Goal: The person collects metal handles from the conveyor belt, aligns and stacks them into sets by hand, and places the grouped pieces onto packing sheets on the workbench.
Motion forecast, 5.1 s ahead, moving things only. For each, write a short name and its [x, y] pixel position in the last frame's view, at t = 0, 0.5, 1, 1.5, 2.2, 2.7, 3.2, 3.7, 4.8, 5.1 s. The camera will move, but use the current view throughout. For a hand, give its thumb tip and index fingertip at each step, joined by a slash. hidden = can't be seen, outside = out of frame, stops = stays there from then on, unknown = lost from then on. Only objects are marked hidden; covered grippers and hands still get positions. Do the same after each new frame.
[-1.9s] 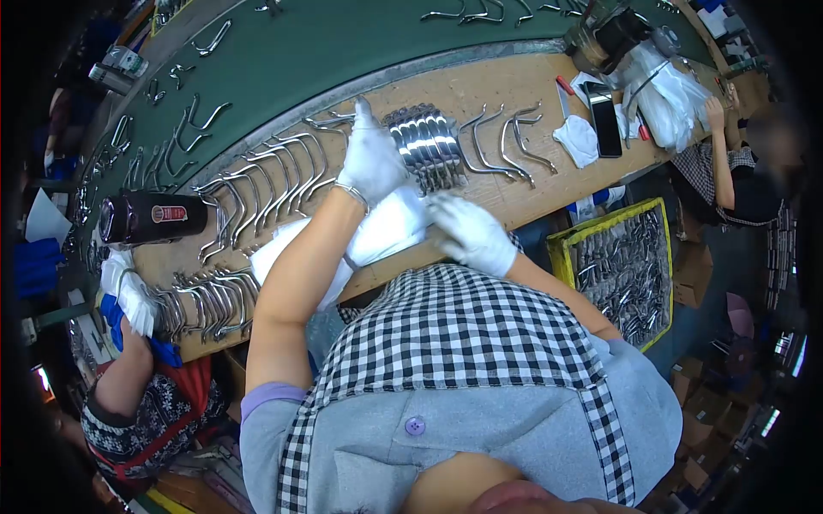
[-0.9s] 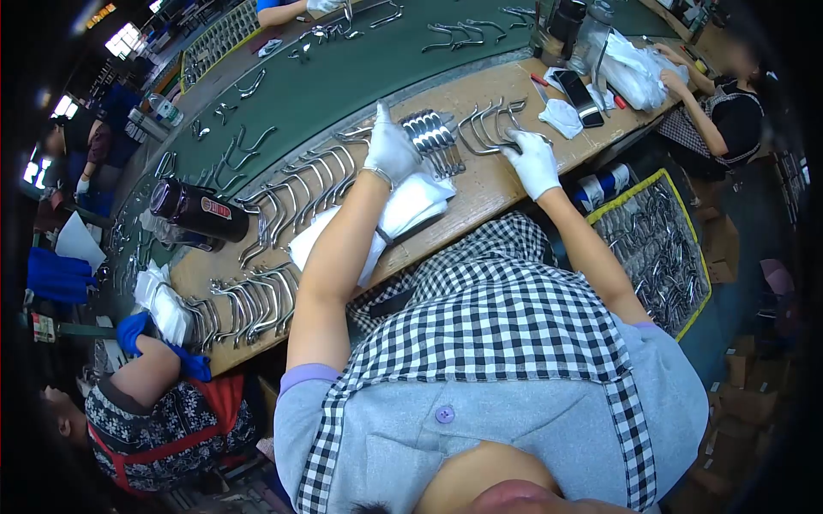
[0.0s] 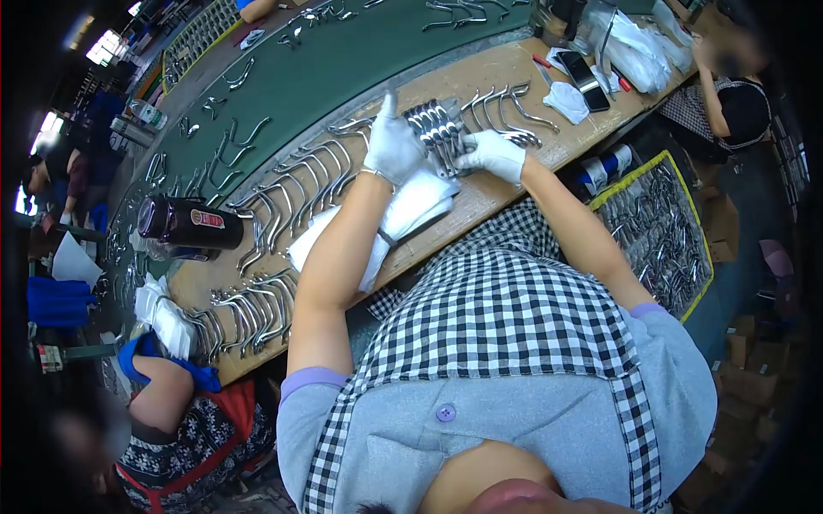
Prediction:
bunch of curved metal handles: [435, 132] [427, 88] [443, 97] [443, 104] [405, 96] [376, 49] [418, 18] stops
bunch of curved metal handles: [228, 161] [228, 161] [228, 161] [228, 161] [228, 161] [228, 161] [228, 161] [245, 131] [268, 115] [302, 70]
left hand: [402, 93]/[443, 101] [454, 117]/[450, 101] [463, 116]/[462, 120] [468, 148]/[474, 133] [448, 134]/[450, 111] [355, 103]/[340, 103] [220, 171]/[197, 189] [232, 150]/[228, 160] [248, 143]/[245, 144] [278, 83]/[286, 80]
right hand: [459, 166]/[448, 156] [469, 115]/[438, 145] [444, 115]/[429, 121] [441, 110]/[429, 119] [408, 109]/[397, 105] [379, 32]/[382, 30] [326, 62]/[327, 47] [278, 145]/[275, 116] [285, 122]/[283, 126] [330, 72]/[320, 72]

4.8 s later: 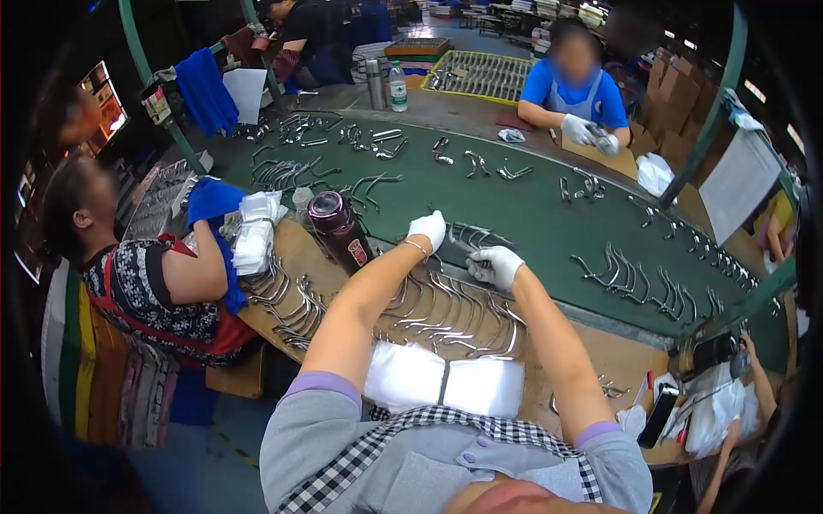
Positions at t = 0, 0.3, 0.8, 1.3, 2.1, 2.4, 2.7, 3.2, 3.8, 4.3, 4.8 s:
bunch of curved metal handles: [472, 242] [523, 267] [561, 351] [558, 360] [548, 353] [550, 363] [549, 356] [561, 352] [572, 353] [572, 371] [585, 359]
left hand: [439, 225]/[436, 222] [502, 229]/[508, 232] [563, 329]/[565, 342] [558, 320]/[571, 339] [549, 310]/[568, 345] [547, 305]/[570, 337] [538, 300]/[565, 334] [546, 304]/[575, 339] [558, 372]/[563, 374] [562, 387]/[560, 385] [563, 350]/[560, 352]
right hand: [476, 256]/[471, 255] [536, 282]/[532, 269] [552, 369]/[554, 363] [550, 384]/[552, 374] [535, 356]/[560, 333] [552, 312]/[554, 318] [531, 351]/[545, 328] [571, 399]/[539, 394] [564, 366]/[545, 355] [568, 365]/[556, 354] [594, 352]/[585, 343]

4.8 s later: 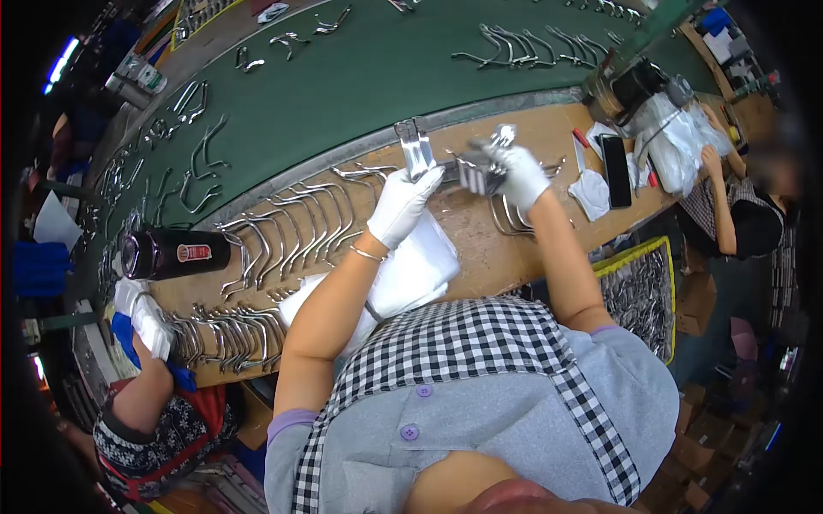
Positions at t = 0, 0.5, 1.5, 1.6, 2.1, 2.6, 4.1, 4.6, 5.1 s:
bunch of curved metal handles: [484, 161] [407, 75] [454, 67] stops
small set of curved metal handles: [517, 208] [517, 208] [517, 208] [517, 208] [551, 222] [495, 227] [615, 285] [667, 303] [677, 289]
pair of curved metal handles: [415, 149] [419, 152] [442, 197] [443, 201] [444, 205] [440, 204] hidden hidden hidden
left hand: [443, 171]/[445, 173] [448, 180]/[456, 168] [429, 159]/[454, 160] [433, 165]/[459, 168] [431, 162]/[463, 176] [418, 152]/[462, 169] [564, 271]/[553, 255] [428, 179]/[432, 169] [366, 241]/[376, 222]
right hand: [489, 147]/[472, 145] [411, 54]/[410, 57] [540, 245]/[564, 211] [535, 241]/[557, 207] [533, 225]/[540, 214] [474, 227]/[469, 209] [571, 290]/[558, 282] [639, 291]/[643, 292] [653, 285]/[653, 292]

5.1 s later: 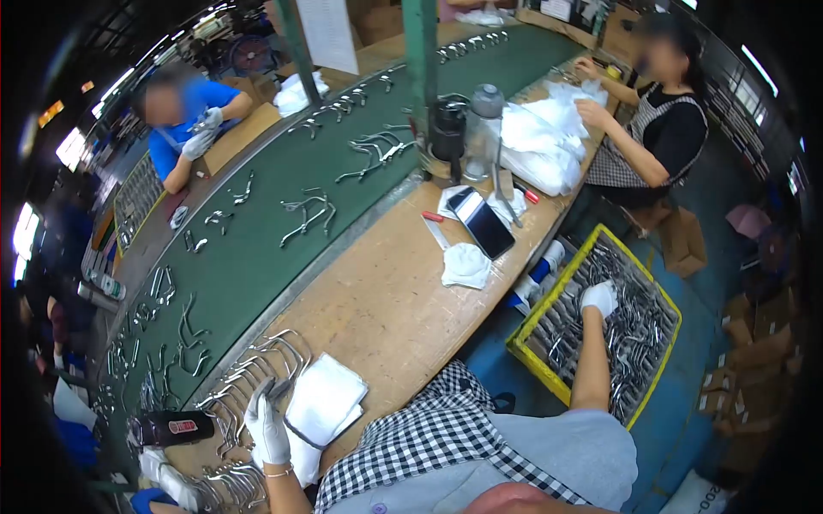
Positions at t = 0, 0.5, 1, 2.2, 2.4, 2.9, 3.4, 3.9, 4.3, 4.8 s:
bunch of curved metal handles: [190, 341] [190, 341] [190, 341] [190, 341] [190, 341] [190, 341] [190, 341] [190, 341] [204, 327] [206, 348]
left hand: [267, 395]/[274, 380] [277, 461]/[280, 447] [262, 462]/[262, 446] [266, 474]/[262, 458] [265, 509]/[263, 493] outside/[274, 509] [236, 501]/[235, 489] [190, 381]/[188, 370] [182, 360]/[178, 357] [183, 339]/[176, 341]
right hand: [600, 284]/[605, 288] [446, 350]/[446, 347] [450, 337]/[451, 334] [409, 359]/[410, 355] [349, 389]/[349, 385] [333, 399]/[333, 395] unknown

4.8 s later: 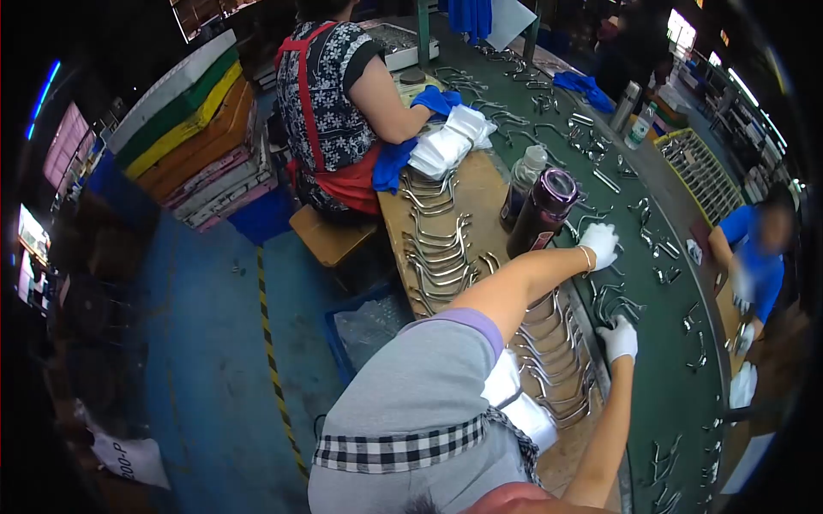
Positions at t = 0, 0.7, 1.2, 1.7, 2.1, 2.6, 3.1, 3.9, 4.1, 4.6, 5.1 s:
bunch of curved metal handles: [611, 303] [616, 327] [633, 404] [624, 462] [607, 476] [578, 465] [581, 465] [576, 467] [574, 462] [576, 460] [574, 471]
left hand: [617, 259]/[614, 243] [576, 225]/[576, 226] [624, 239]/[619, 229] [631, 298]/[630, 290] [618, 438]/[611, 448] [591, 466]/[584, 469] [587, 467]/[586, 470] [607, 443]/[589, 464] [607, 434]/[587, 462] [606, 431]/[588, 470] [605, 430]/[603, 473]
right hand: [603, 330]/[617, 320] [607, 343]/[613, 339] [620, 412]/[619, 413] [614, 468]/[616, 459] [585, 482]/[595, 477] [557, 482]/[562, 485] [560, 477]/[567, 483] [556, 480]/[565, 480] [548, 476]/[556, 475] [579, 456]/[594, 455] [614, 466]/[612, 465]

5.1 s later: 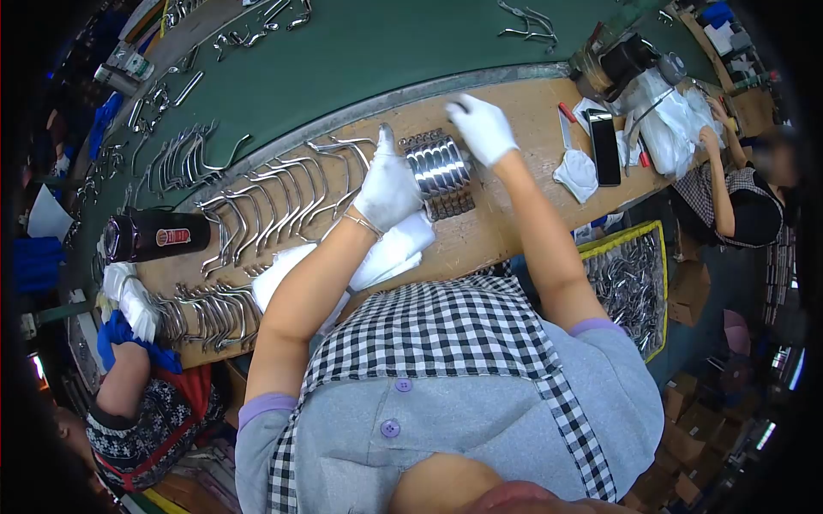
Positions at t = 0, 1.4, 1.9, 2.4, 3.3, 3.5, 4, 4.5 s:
bunch of curved metal handles: [438, 171] [417, 149] [459, 160] [475, 102] [483, 22] stops
pair of curved metal handles: hidden hidden hidden [381, 124] [393, 137] [431, 139] [462, 152] [469, 180]
left hand: [387, 129]/[451, 128] [417, 145]/[440, 139] [458, 197]/[463, 186] [426, 147]/[433, 132] [401, 141]/[422, 132] [437, 156]/[449, 153] [354, 183]/[353, 164] [308, 235]/[298, 204]
right hand: [452, 106]/[457, 105] [479, 175]/[473, 180] [460, 148]/[439, 149] [475, 86]/[469, 80] [411, 175]/[424, 157] [436, 169]/[445, 164] [459, 158]/[468, 143] [360, 205]/[339, 186]

